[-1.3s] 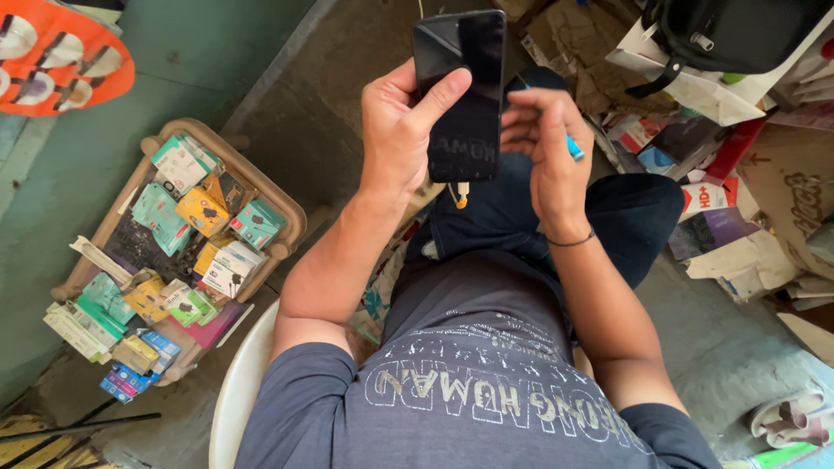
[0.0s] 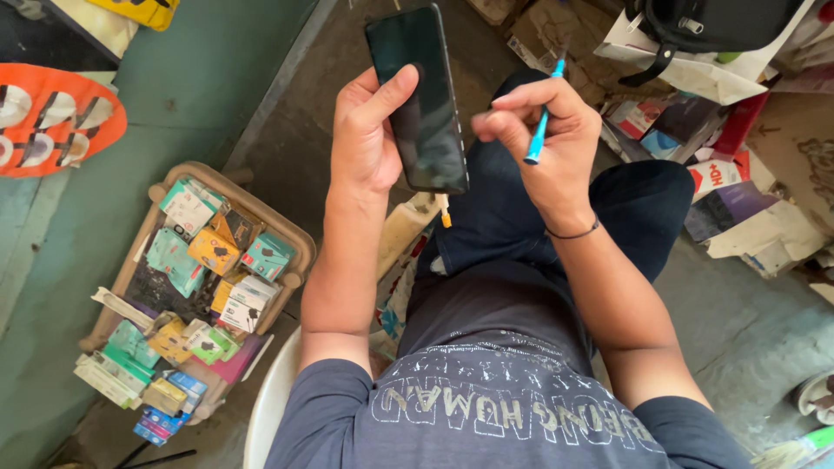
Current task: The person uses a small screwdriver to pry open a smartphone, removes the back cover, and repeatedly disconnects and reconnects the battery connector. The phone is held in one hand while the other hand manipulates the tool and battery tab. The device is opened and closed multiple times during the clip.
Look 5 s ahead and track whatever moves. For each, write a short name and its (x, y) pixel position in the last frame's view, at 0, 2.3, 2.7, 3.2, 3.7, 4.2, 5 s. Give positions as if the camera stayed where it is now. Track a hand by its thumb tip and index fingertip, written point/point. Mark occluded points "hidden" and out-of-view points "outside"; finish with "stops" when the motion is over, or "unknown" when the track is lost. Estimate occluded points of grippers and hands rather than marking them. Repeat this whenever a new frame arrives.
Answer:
black smartphone with exposed back: (418, 100) (449, 68) (438, 73) (423, 81) stops
small blue screwdriver: (545, 115) hidden (584, 79) (552, 54) (545, 50) stops
white charging cable with orange tape: (444, 212) (451, 168) (444, 171) (433, 184) stops
left hand: (405, 75)/(417, 72) (444, 47)/(451, 30) (433, 48)/(441, 37) (414, 53)/(429, 48) (413, 55)/(421, 45) (411, 52)/(420, 45) (416, 49)/(427, 43)

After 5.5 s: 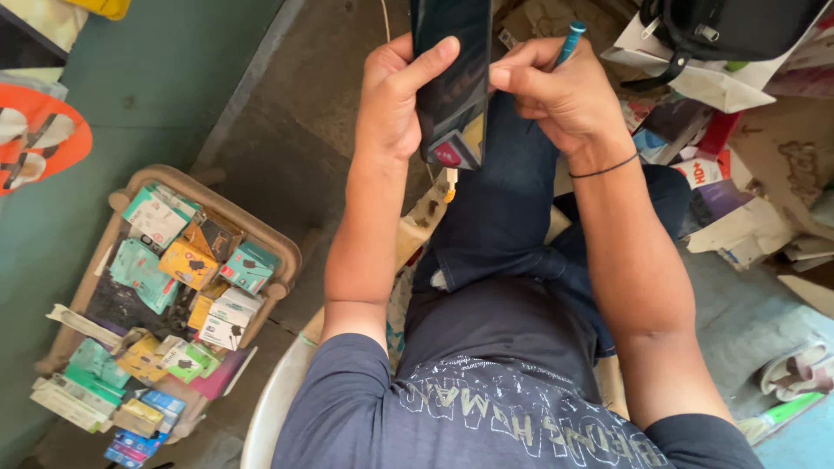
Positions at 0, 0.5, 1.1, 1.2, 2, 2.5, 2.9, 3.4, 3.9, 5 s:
white charging cable with orange tape: (451, 188) (456, 185) (459, 183) (459, 184) (457, 183) (458, 182) (458, 173) (460, 173) (462, 171) (464, 167)
left hand: (448, 46)/(456, 47) (459, 44)/(469, 42) (464, 43)/(472, 40) (463, 44)/(472, 40) (462, 44)/(470, 41) (460, 45)/(467, 43) (459, 41)/(465, 41) (465, 42)/(469, 38) stops
right hand: (499, 76)/(502, 76) (511, 71)/(515, 73) (513, 72)/(517, 73) (513, 72)/(517, 73) (511, 71)/(515, 75) (510, 72)/(512, 74) (501, 65)/(503, 65) (489, 69)/(502, 58) stops

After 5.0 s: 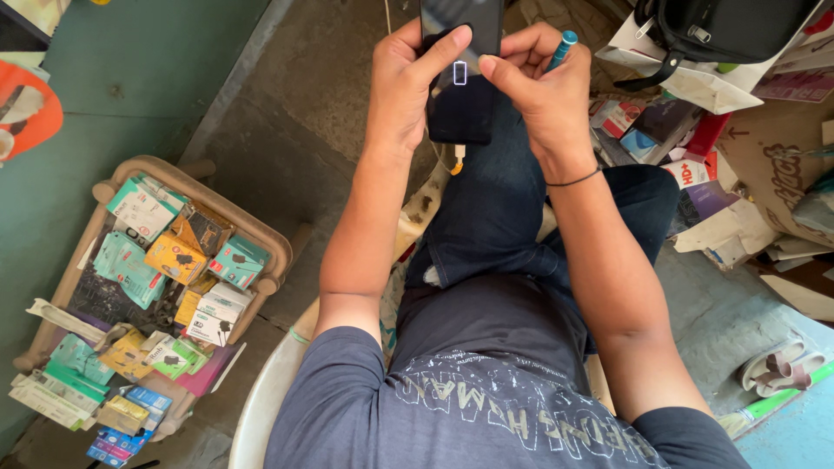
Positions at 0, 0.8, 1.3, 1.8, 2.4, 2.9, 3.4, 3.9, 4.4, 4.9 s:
black smartphone with exposed back: (461, 61) (462, 61) (464, 59) (462, 57) (456, 50) (400, 62) (396, 79) (403, 93) (403, 97) (408, 100)
small blue screwdriver: (560, 53) (561, 54) (563, 54) (560, 58) (544, 70) (570, 123) (538, 188) (513, 201) (509, 211) (507, 212)
white charging cable with orange tape: (459, 163) (459, 162) (462, 159) (465, 152) (471, 139) (471, 148) (462, 181) (470, 200) (468, 206) (469, 207)
left hand: (461, 34)/(466, 29) (424, 10)/(450, 32) (422, 6)/(452, 9) (428, 9)/(452, 18) (472, 39)/(457, 1) (376, 49)/(417, 11) (319, 47)/(405, 36) (334, 50)/(419, 62) (334, 50)/(420, 62) (336, 54)/(438, 42)
right hand: (486, 62)/(501, 52) (487, 60)/(501, 52) (487, 60)/(502, 50) (486, 61)/(503, 49) (477, 64)/(495, 56) (489, 90)/(501, 75) (485, 153)/(496, 137) (495, 154)/(474, 146) (500, 160)/(472, 150) (503, 163)/(475, 153)

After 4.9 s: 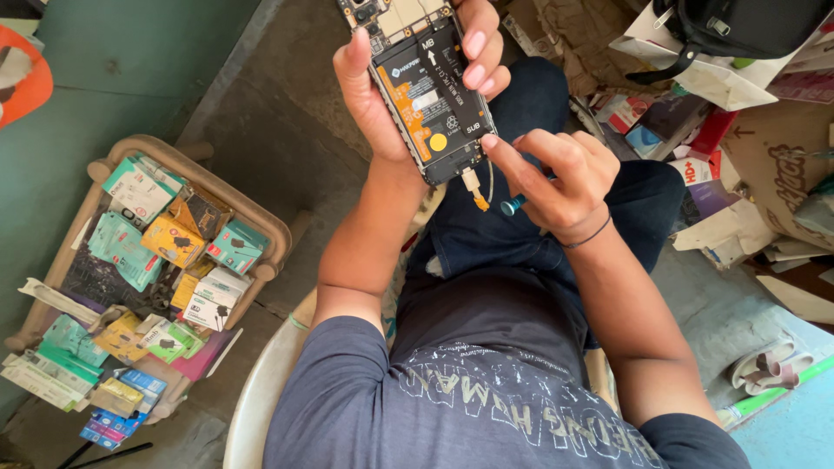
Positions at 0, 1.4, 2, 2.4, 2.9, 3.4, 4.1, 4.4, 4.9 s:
black smartphone with exposed back: (420, 83) (446, 86) (445, 86) (448, 91) (443, 98) (441, 101) (444, 99) (455, 98) (453, 92)
small blue screwdriver: (515, 203) (507, 155) (506, 152) (509, 157) (503, 186) (503, 188) (504, 184) (507, 180) (506, 169)
left hand: (347, 32)/(453, 24) (402, 65)/(533, 2) (405, 75)/(536, 12) (408, 77)/(545, 24) (389, 99)/(552, 39) (391, 111)/(555, 53) (398, 104)/(562, 45) (410, 106)/(564, 49) (410, 84)/(555, 40)
right hand: (512, 153)/(485, 141) (513, 157)/(469, 81) (497, 167)/(470, 66) (503, 175)/(471, 73) (516, 152)/(461, 111) (516, 158)/(464, 106) (517, 163)/(463, 89) (507, 176)/(471, 90) (505, 184)/(475, 85)

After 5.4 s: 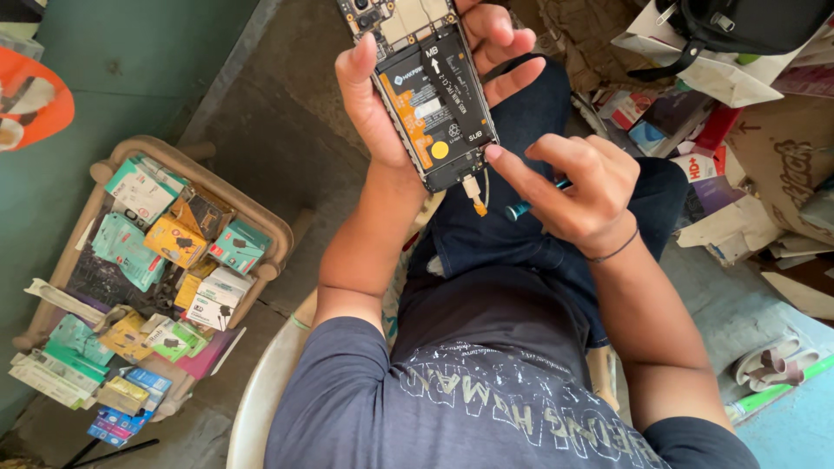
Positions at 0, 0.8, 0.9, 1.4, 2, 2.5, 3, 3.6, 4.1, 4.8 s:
black smartphone with exposed back: (422, 86) (424, 85) (425, 86) (427, 86) (422, 82) (433, 79) (482, 44) (482, 46) (459, 39) (412, 29)
small blue screwdriver: (526, 205) (514, 222) (512, 222) (509, 222) (506, 210) (494, 195) (557, 154) (549, 162) (535, 159) (529, 189)
white charging cable with orange tape: (477, 202) (482, 203) (482, 203) (482, 202) (480, 197) (491, 174) (499, 155) (496, 157) (496, 128) (489, 155)
left hand: (351, 38)/(476, 12) (359, 35)/(454, 31) (358, 33)/(454, 33) (360, 34)/(454, 34) (355, 30)/(440, 32) (382, 9)/(449, 22) (524, 96)/outside (532, 99)/outside (514, 73)/outside (448, 29)/outside
right hand: (519, 164)/(487, 148) (503, 168)/(484, 170) (502, 168)/(482, 171) (496, 174)/(482, 167) (500, 170)/(471, 150) (455, 170)/(478, 133) (505, 120)/(522, 119) (505, 130)/(530, 124) (491, 136)/(503, 127) (481, 156)/(497, 152)

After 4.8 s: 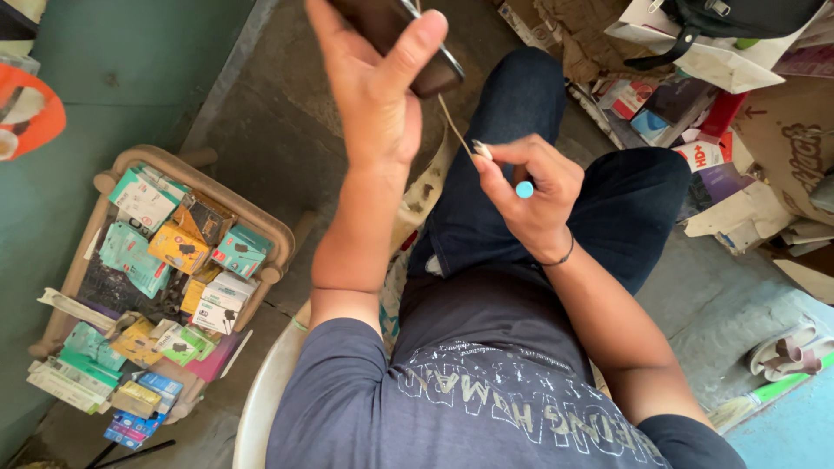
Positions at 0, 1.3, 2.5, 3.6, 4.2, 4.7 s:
black smartphone with exposed back: (397, 29) (422, 45) (428, 35) (441, 42) stops
small blue screwdriver: (524, 185) (520, 178) (550, 174) (516, 187) stops
white charging cable with orange tape: (482, 152) (479, 134) (519, 134) (489, 131) stops
left hand: (432, 27)/outside (428, 33)/(408, 2) (475, 47)/outside (472, 45)/outside (478, 47)/outside (488, 52)/outside
right hand: (474, 154)/(490, 148) (465, 133)/(481, 114) (500, 129)/(521, 118) (484, 130)/(492, 122) (485, 126)/(492, 120) (489, 126)/(500, 122)

